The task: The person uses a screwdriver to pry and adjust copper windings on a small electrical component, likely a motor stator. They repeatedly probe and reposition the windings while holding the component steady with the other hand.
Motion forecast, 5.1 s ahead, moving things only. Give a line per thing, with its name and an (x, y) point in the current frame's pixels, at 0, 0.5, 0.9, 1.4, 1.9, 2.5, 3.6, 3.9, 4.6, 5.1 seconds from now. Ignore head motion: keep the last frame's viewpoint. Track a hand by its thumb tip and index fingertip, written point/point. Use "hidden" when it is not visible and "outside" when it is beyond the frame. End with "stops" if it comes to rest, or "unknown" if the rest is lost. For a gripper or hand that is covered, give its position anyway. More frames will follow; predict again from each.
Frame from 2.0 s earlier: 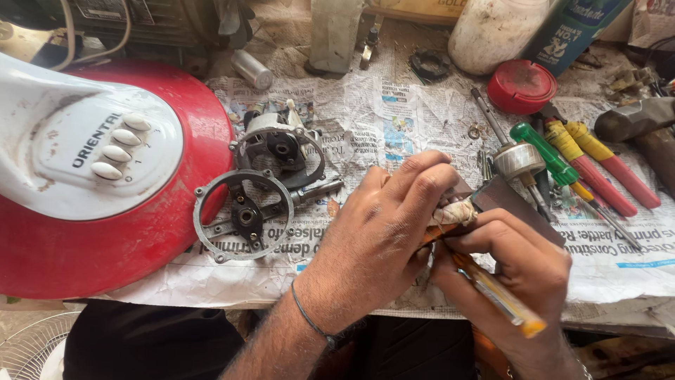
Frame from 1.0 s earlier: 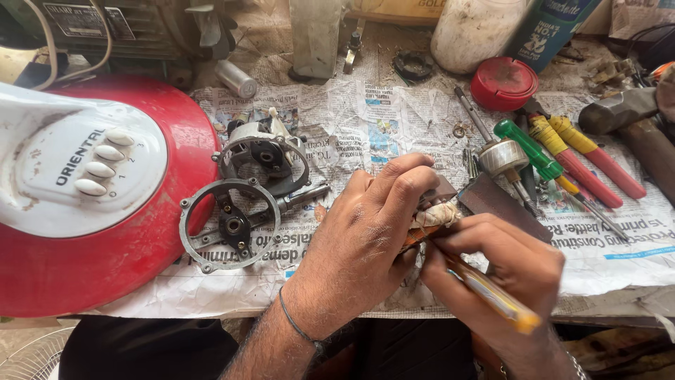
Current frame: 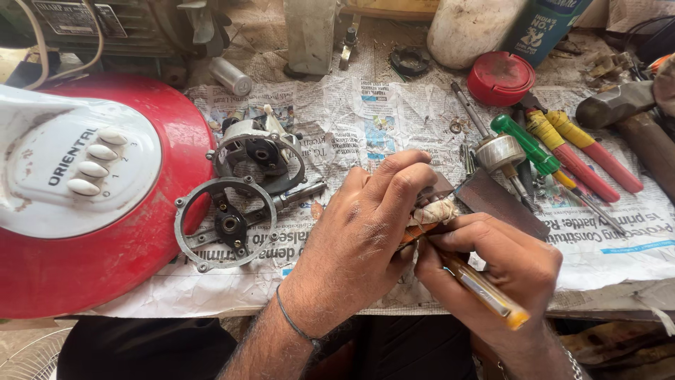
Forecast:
yellow-handled tester screwdriver: (474, 282) (469, 283) (461, 278) (460, 280) (468, 287) (479, 288) (456, 286) (467, 292) (454, 287) (456, 285)
right hand: (421, 245)/(441, 235) (418, 247)/(439, 235) (414, 252)/(436, 238) (412, 254)/(435, 241) (420, 253)/(439, 243) (427, 249)/(443, 244) (412, 254)/(432, 244) (419, 247)/(440, 244) (409, 253)/(435, 246) (410, 251)/(435, 246)

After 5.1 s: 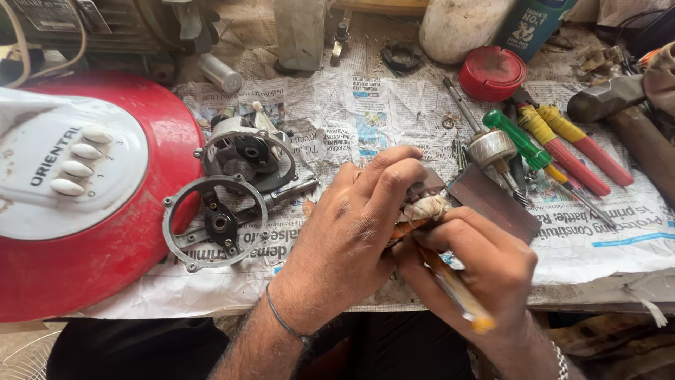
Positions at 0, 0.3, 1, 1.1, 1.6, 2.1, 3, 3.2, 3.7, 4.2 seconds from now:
yellow-handled tester screwdriver: (449, 281) (458, 285) (462, 281) (477, 293) (497, 306) (474, 270) (472, 263) (476, 262) (469, 265) (475, 274)
left hand: (400, 242)/(425, 170) (401, 248)/(422, 172) (404, 248)/(419, 171) (403, 247)/(416, 168) (405, 252)/(402, 155) (409, 244)/(416, 153) (421, 246)/(422, 159) (425, 245)/(427, 156) (422, 247)/(422, 155) (410, 245)/(421, 161)
right hand: (403, 247)/(428, 242) (409, 239)/(429, 235) (414, 242)/(430, 237) (429, 246)/(448, 243) (441, 271)/(452, 250) (418, 244)/(427, 218) (429, 251)/(435, 227) (430, 254)/(435, 228) (420, 251)/(426, 226) (417, 249)/(425, 234)

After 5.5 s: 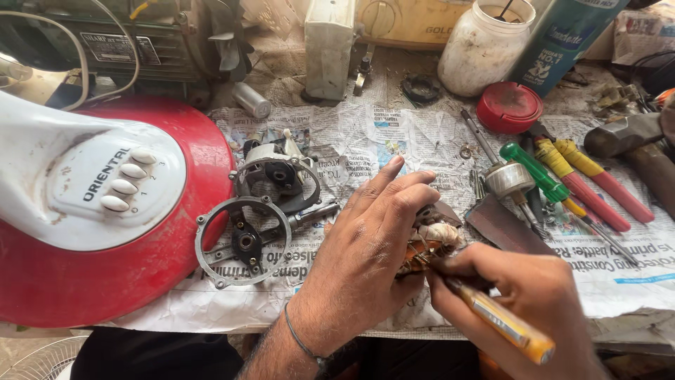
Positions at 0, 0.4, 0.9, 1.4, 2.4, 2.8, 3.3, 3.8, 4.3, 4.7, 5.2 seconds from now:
yellow-handled tester screwdriver: (484, 307) (477, 313) (461, 301) (448, 301) (454, 316) (454, 323) (452, 307) (459, 302) (461, 301) (466, 296) (493, 306)
motor stator with copper windings: (427, 237) (424, 238) (416, 239) (414, 240) (416, 244) (416, 245) (417, 244) (418, 242) stops
left hand: (420, 274)/(433, 195) (421, 280)/(430, 196) (415, 276)/(422, 195) (409, 280)/(422, 197) (407, 279)/(423, 204) (411, 280)/(425, 203) (407, 278)/(425, 200) (413, 279)/(427, 200) stops
right hand: (426, 286)/(438, 271) (421, 285)/(436, 274) (419, 286)/(437, 276) (415, 290)/(428, 277) (414, 290)/(428, 276) (411, 292)/(426, 275) (420, 294)/(431, 279) (421, 288)/(435, 274) (421, 288)/(432, 275) (423, 283)/(431, 271) (441, 289)/(444, 269)

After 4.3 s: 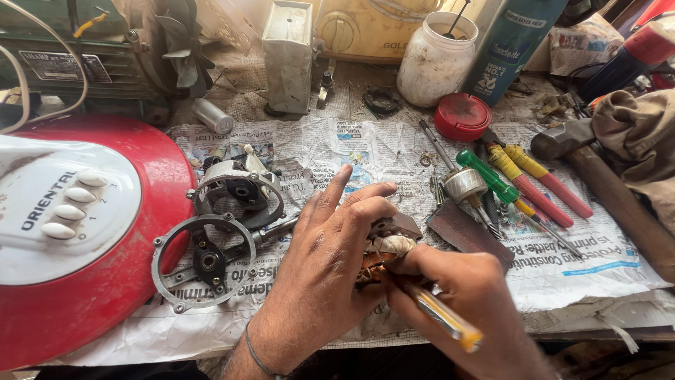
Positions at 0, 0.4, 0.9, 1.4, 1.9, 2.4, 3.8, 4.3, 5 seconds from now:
yellow-handled tester screwdriver: (428, 303) (434, 298) (458, 306) (448, 313) (445, 315) (450, 312) (452, 306) (476, 311) (496, 297)
motor stator with copper windings: (384, 249) (385, 246) (389, 249) (391, 249) (393, 251) (395, 250) (402, 245) (393, 237) (386, 233)
left hand: (382, 287)/(389, 208) (380, 282)/(388, 206) (381, 286)/(390, 210) (384, 285)/(392, 211) (385, 289)/(397, 211) (392, 289)/(400, 210) (390, 285)/(409, 199) (388, 285)/(405, 187) (382, 275)/(398, 189)
right hand: (391, 293)/(401, 280) (393, 289)/(401, 276) (409, 294)/(411, 273) (400, 296)/(408, 276) (399, 292)/(409, 276) (401, 294)/(411, 278) (408, 292)/(415, 275) (426, 292)/(427, 267) (451, 284)/(456, 264)

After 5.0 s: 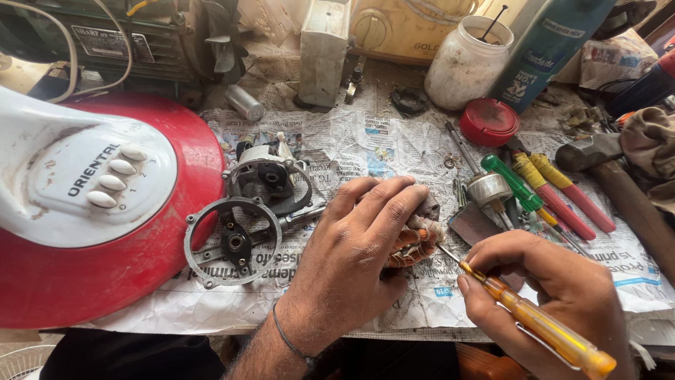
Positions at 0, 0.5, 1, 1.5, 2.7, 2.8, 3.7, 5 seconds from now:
yellow-handled tester screwdriver: (513, 303) (465, 305) (462, 306) (490, 307) (464, 306) (473, 304) (465, 304) (428, 355)
motor stator with copper windings: (407, 230) (409, 237) (417, 240) (417, 239) stops
left hand: (398, 272)/(424, 187) (395, 279)/(437, 189) (410, 278)/(445, 194) stops
right hand: (467, 287)/(474, 267) (432, 302)/(437, 275) (429, 292)/(433, 267) (444, 294)/(445, 278) (432, 294)/(437, 271) (429, 293)/(437, 273) (432, 296)/(435, 276) (425, 335)/(433, 306)

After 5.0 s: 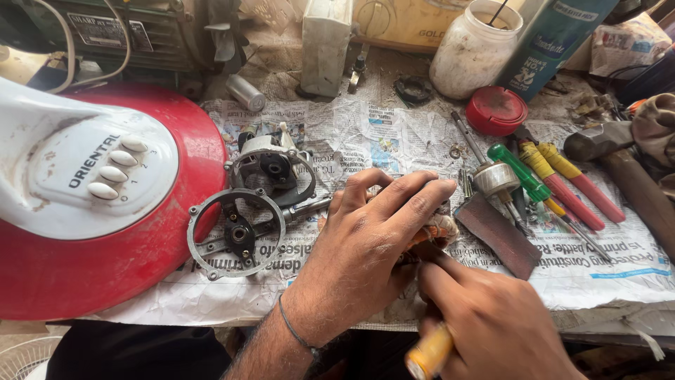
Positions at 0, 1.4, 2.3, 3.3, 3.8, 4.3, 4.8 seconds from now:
yellow-handled tester screwdriver: (432, 346) (451, 356) (412, 328) (560, 287) (580, 239) (518, 263) (514, 247)
motor stator with copper windings: (422, 226) (419, 227) (420, 228) (411, 227) (412, 225) (417, 218) (414, 214)
left hand: (408, 263)/(447, 184) (407, 257)/(446, 183) (413, 259)/(449, 187) (411, 270)/(440, 179) (416, 274)/(439, 178) (444, 265)/(464, 209) (427, 251)/(448, 227)
right hand: (430, 327)/(437, 297) (427, 344)/(426, 321) (427, 322)/(421, 285) (521, 279)/(509, 265) (555, 237)/(550, 244) (501, 264)/(494, 251) (504, 252)/(506, 231)

